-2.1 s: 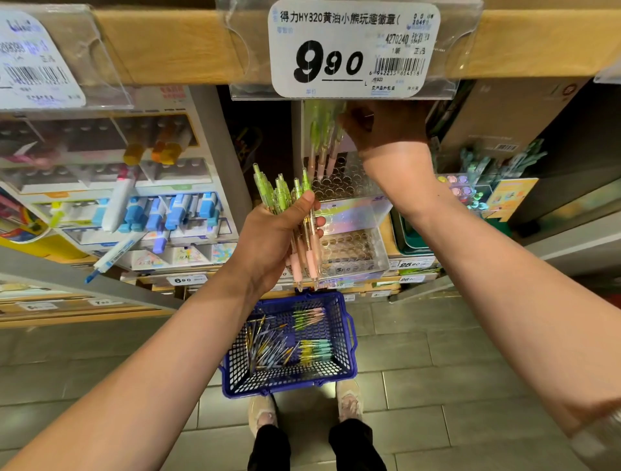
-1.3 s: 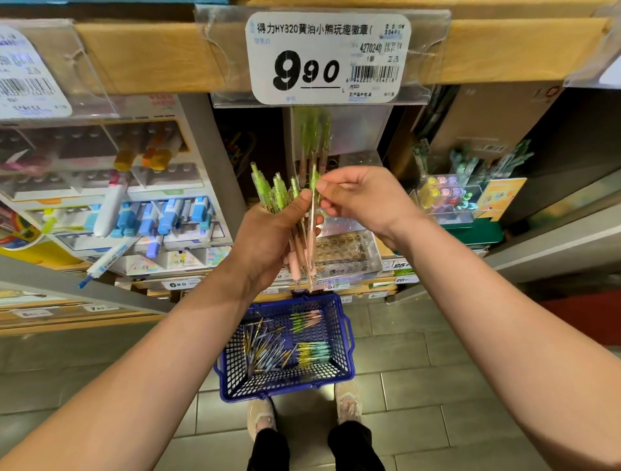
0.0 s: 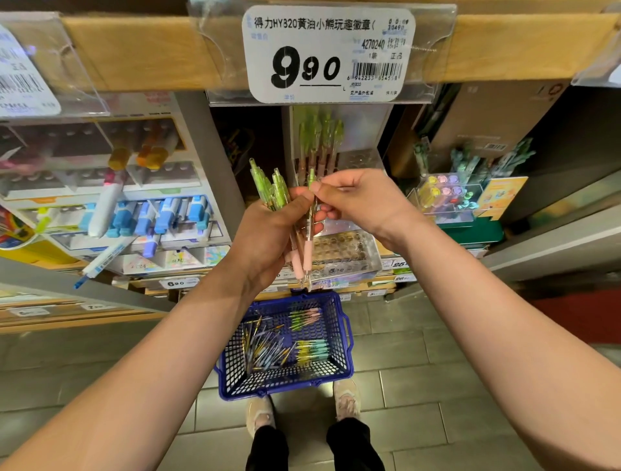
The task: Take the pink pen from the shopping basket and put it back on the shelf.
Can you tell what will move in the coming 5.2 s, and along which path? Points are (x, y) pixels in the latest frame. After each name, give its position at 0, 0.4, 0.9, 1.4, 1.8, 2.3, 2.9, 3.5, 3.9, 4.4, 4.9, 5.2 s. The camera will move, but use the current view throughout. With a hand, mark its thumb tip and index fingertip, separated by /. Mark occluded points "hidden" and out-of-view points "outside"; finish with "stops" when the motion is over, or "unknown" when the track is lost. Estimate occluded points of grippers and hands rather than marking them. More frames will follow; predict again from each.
bunch of pink pens with green tops: (282, 218) (279, 223) (273, 227) (265, 226) (273, 225) (284, 233) (276, 224) (285, 222) (284, 222) (290, 231) hidden hidden
pink pen with green top: (310, 223) (331, 176) (332, 153) hidden hidden hidden hidden hidden hidden hidden hidden hidden
pink pen with green top: hidden hidden (296, 228) (290, 218) (299, 218) (339, 143) (320, 159) hidden hidden hidden hidden hidden
pink pen with green top: hidden hidden hidden hidden hidden hidden (292, 226) (301, 226) (345, 153) (330, 154) hidden hidden
pink pen with green top: hidden hidden hidden hidden hidden hidden hidden hidden hidden (299, 236) (307, 222) (323, 208)
left hand: (310, 198)/(317, 201) (301, 204)/(309, 202) (300, 204)/(301, 206) (297, 200)/(293, 198) (304, 203)/(307, 204) (291, 198)/(301, 215) (299, 201)/(310, 201) (307, 207)/(316, 211) (292, 191)/(315, 203) (301, 208)/(317, 209) (308, 211)/(323, 210) (313, 206)/(329, 214)
right hand: (313, 189)/(310, 195) (353, 141)/(347, 143) (331, 122)/(328, 118) (317, 158)/(314, 165) (300, 191)/(300, 193) (360, 117)/(353, 118) (334, 154)/(327, 155) (307, 196)/(306, 199) (373, 124)/(363, 135) (348, 141)/(340, 135) (328, 166)/(337, 188) (336, 184)/(336, 182)

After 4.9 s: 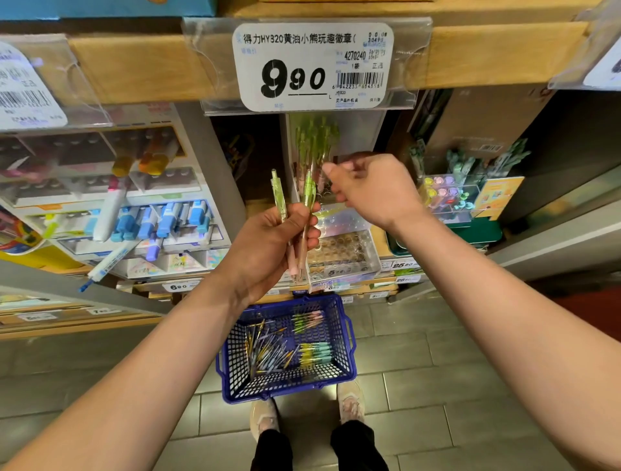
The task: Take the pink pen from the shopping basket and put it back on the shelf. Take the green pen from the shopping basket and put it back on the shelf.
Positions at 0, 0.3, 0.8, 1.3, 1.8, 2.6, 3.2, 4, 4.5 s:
pink pen with green top: (305, 223) (319, 210) (347, 145) (333, 165) hidden hidden hidden hidden hidden
pink pen with green top: (285, 223) (293, 226) (288, 219) (294, 213) (306, 201) (313, 165) (317, 170) hidden hidden
left hand: (305, 213)/(320, 212) (310, 208)/(326, 216) (284, 206)/(314, 208) (292, 217)/(302, 206) (303, 206)/(311, 198) (272, 223)/(276, 213) (265, 212)/(278, 209) (246, 303)/(260, 310) (264, 341)/(272, 346)
right hand: (324, 169)/(334, 190) (332, 186)/(332, 184) (361, 132)/(357, 130) (349, 163)/(347, 168) (313, 188)/(317, 188) (315, 162)/(314, 164) (315, 187)/(315, 191) (284, 319)/(280, 316) (296, 352)/(295, 349)

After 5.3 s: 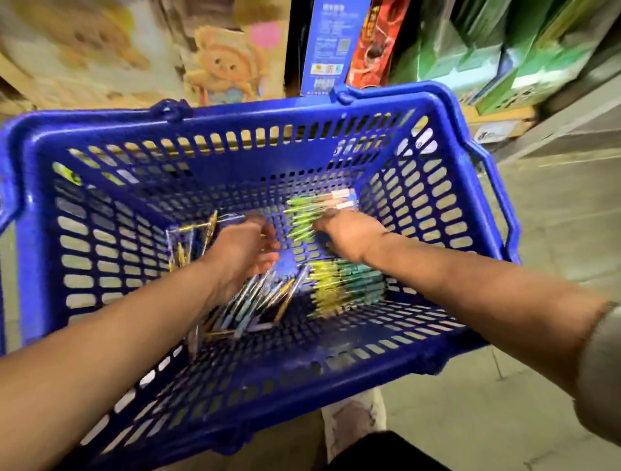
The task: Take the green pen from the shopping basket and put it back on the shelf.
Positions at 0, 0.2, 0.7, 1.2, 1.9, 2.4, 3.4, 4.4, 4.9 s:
bunch of pink pens with green tops: (315, 210) (315, 210) (277, 245) (263, 260) (267, 250) (265, 248) (265, 259) (271, 258) (270, 247)
pink pen with green top: hidden hidden hidden hidden (315, 218) (293, 222) hidden hidden hidden
pink pen with green top: hidden hidden hidden hidden hidden hidden hidden (307, 214) (281, 242)
left hand: (261, 225)/(275, 236) (267, 229)/(282, 244) (279, 219)/(285, 226) (267, 231)/(270, 234) (261, 219)/(266, 223) (267, 223)/(266, 219) (269, 226)/(274, 229) (272, 227)/(274, 227) (270, 212)/(275, 211)
right hand: (335, 238)/(322, 230) (336, 232)/(317, 226) (283, 246)/(279, 241) (317, 224)/(310, 224) (335, 210)/(317, 204) (295, 225)/(293, 220) (323, 214)/(306, 202) (314, 213)/(302, 207) (281, 232)/(271, 225)

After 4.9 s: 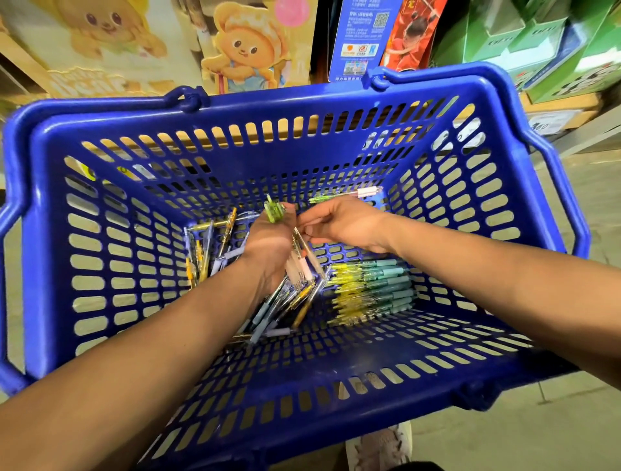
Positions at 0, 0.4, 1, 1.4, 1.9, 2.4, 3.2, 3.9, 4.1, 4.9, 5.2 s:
bunch of pink pens with green tops: (291, 248) (286, 253) (285, 242) (274, 240) (275, 250) (272, 246) hidden hidden hidden hidden hidden
pink pen with green top: hidden (339, 207) (303, 233) (285, 240) hidden hidden hidden hidden hidden hidden hidden
pink pen with green top: hidden hidden hidden hidden (338, 220) (326, 228) hidden hidden hidden hidden hidden
left hand: (292, 211)/(297, 210) (289, 219)/(284, 224) (299, 195)/(291, 217) (288, 200)/(284, 228) (292, 213)/(288, 225) (299, 217)/(295, 224) unknown
right hand: (303, 233)/(293, 225) (363, 205)/(341, 194) (297, 225)/(304, 224) (312, 215)/(314, 206) (335, 222)/(327, 219) (299, 201)/(300, 216) unknown

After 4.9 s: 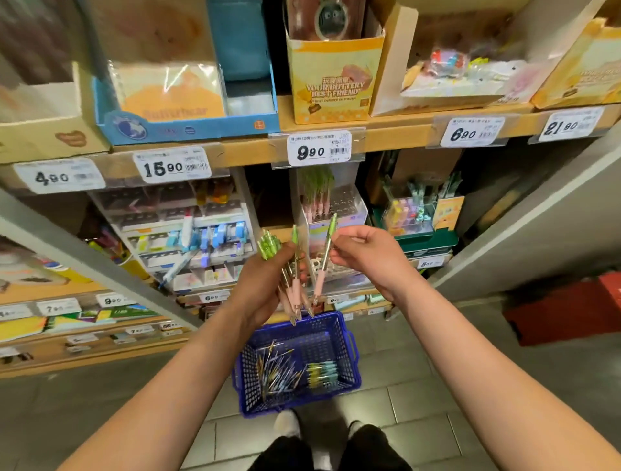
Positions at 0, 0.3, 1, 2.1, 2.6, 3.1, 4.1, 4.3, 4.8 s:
bunch of pink pens with green tops: (286, 275) (286, 254) (295, 253) (300, 250) (297, 254) (294, 254) (302, 260) stops
pink pen with green top: (325, 257) (334, 202) (317, 200) hidden hidden hidden hidden hidden hidden
pink pen with green top: hidden hidden (302, 250) (311, 241) (340, 184) (324, 200) hidden hidden hidden
pink pen with green top: hidden hidden hidden hidden hidden (303, 251) (351, 180) (339, 185) (330, 199)
left hand: (293, 245)/(302, 254) (294, 231)/(300, 238) (301, 230)/(305, 231) (310, 224)/(315, 228) (305, 227)/(307, 232) (301, 231)/(302, 232) (313, 236)/(314, 238) stops
right hand: (335, 238)/(332, 238) (346, 194)/(346, 195) (322, 190)/(322, 193) (313, 223)/(312, 221) (357, 180)/(350, 172) (327, 193)/(332, 196) (373, 177)/(364, 171) (360, 178)/(362, 190) (335, 194)/(339, 201)

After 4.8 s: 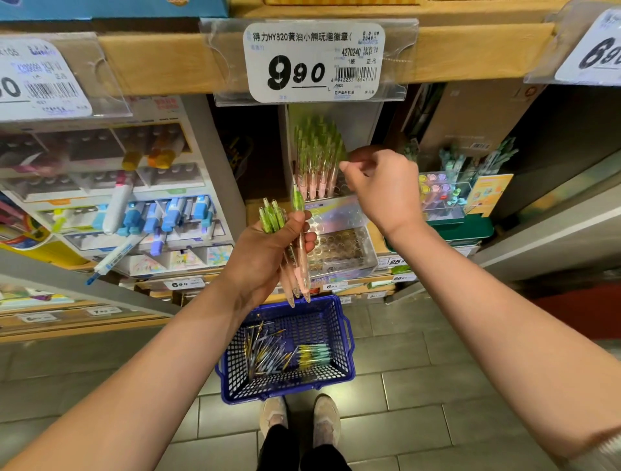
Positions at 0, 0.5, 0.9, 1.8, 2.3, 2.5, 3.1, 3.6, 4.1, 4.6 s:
bunch of pink pens with green tops: (286, 251) (288, 256) (277, 263) (279, 255) (276, 258) (280, 261) hidden hidden hidden hidden
pink pen with green top: (301, 238) (305, 244) (328, 156) hidden hidden hidden hidden hidden hidden hidden
pink pen with green top: hidden hidden hidden (294, 247) (348, 163) (334, 163) (320, 174) hidden hidden hidden
pink pen with green top: hidden hidden hidden (284, 242) (279, 248) (287, 251) (303, 248) (329, 209) (335, 165) (329, 173)
pink pen with green top: hidden hidden hidden (273, 260) (273, 268) (277, 271) (277, 272) (285, 274) (284, 258) (291, 254)
left hand: (301, 217)/(308, 219) (311, 230)/(317, 230) (293, 227)/(295, 232) (300, 225)/(306, 224) (286, 218)/(305, 229) (289, 234)/(306, 231) (301, 240)/(305, 233) (306, 231)/(317, 244) (271, 221)/(305, 228) (295, 244)/(311, 235)
right hand: (342, 162)/(347, 173) (306, 219)/(305, 218) (351, 150)/(341, 157) (298, 205)/(300, 219) (366, 151)/(366, 157) (349, 148)/(351, 155) (319, 182)/(324, 188) (344, 189)/(342, 187) (347, 149)/(347, 156) (336, 180)/(342, 175)

